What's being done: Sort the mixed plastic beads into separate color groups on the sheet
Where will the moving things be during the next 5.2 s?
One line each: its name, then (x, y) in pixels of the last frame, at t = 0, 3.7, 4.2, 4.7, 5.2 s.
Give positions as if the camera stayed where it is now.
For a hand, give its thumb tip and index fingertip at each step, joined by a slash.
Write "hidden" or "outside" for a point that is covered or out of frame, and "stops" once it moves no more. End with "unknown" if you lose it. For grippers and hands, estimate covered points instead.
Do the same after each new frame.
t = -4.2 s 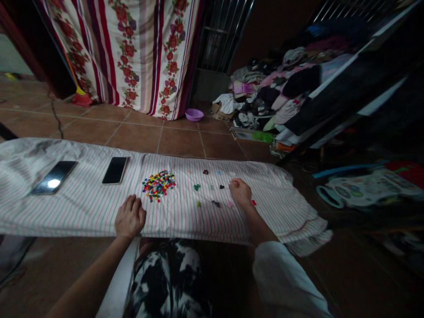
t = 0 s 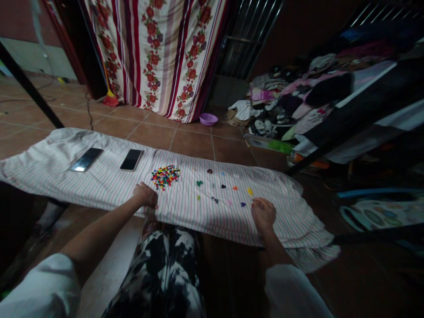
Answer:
right hand: (256, 202)/(254, 200) (231, 202)/(229, 199) (194, 190)/(190, 187) (178, 182)/(178, 175) (179, 182)/(179, 177)

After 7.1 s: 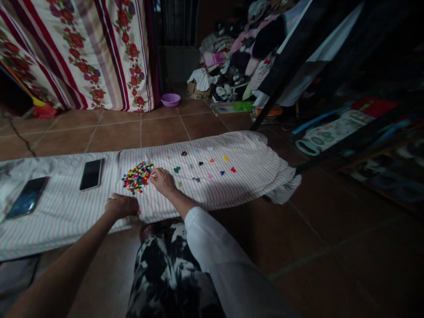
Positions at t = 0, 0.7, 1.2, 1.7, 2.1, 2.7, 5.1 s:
beige plastic bead: (150, 176) (166, 172) (177, 170) (170, 156) (168, 155) hidden (169, 156)

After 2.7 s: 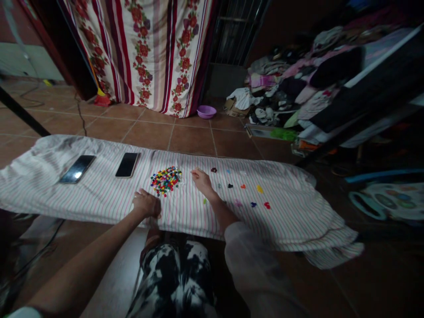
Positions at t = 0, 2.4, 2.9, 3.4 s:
left hand: (158, 216)/(148, 194) (156, 210)/(151, 203) stops
right hand: (195, 175)/(190, 172) (252, 174)/(248, 170) (248, 175)/(242, 169) (239, 169)/(234, 164)

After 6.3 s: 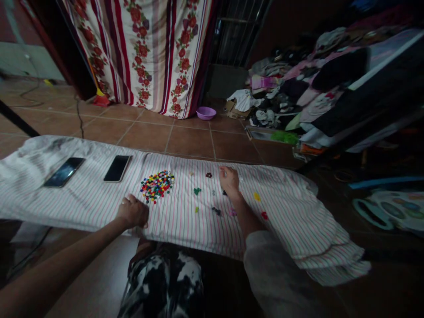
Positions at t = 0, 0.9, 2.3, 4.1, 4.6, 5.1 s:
dark brown plastic bead: hidden hidden (160, 189) (188, 186) (212, 177) (210, 175)
right hand: (222, 172)/(217, 169) (163, 191)/(163, 187) (164, 190)/(162, 188) (189, 187)/(190, 183) (214, 178)/(211, 176) (213, 176)/(210, 174)

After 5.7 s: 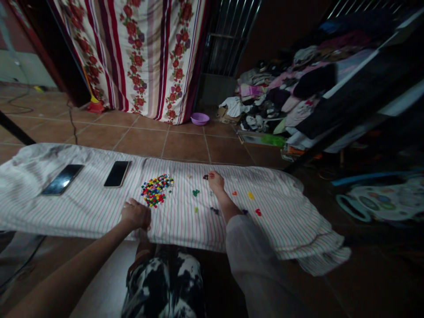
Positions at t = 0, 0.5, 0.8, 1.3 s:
right hand: (210, 177)/(208, 175) (190, 183)/(186, 181) (169, 197)/(165, 193) (162, 191)/(161, 187)

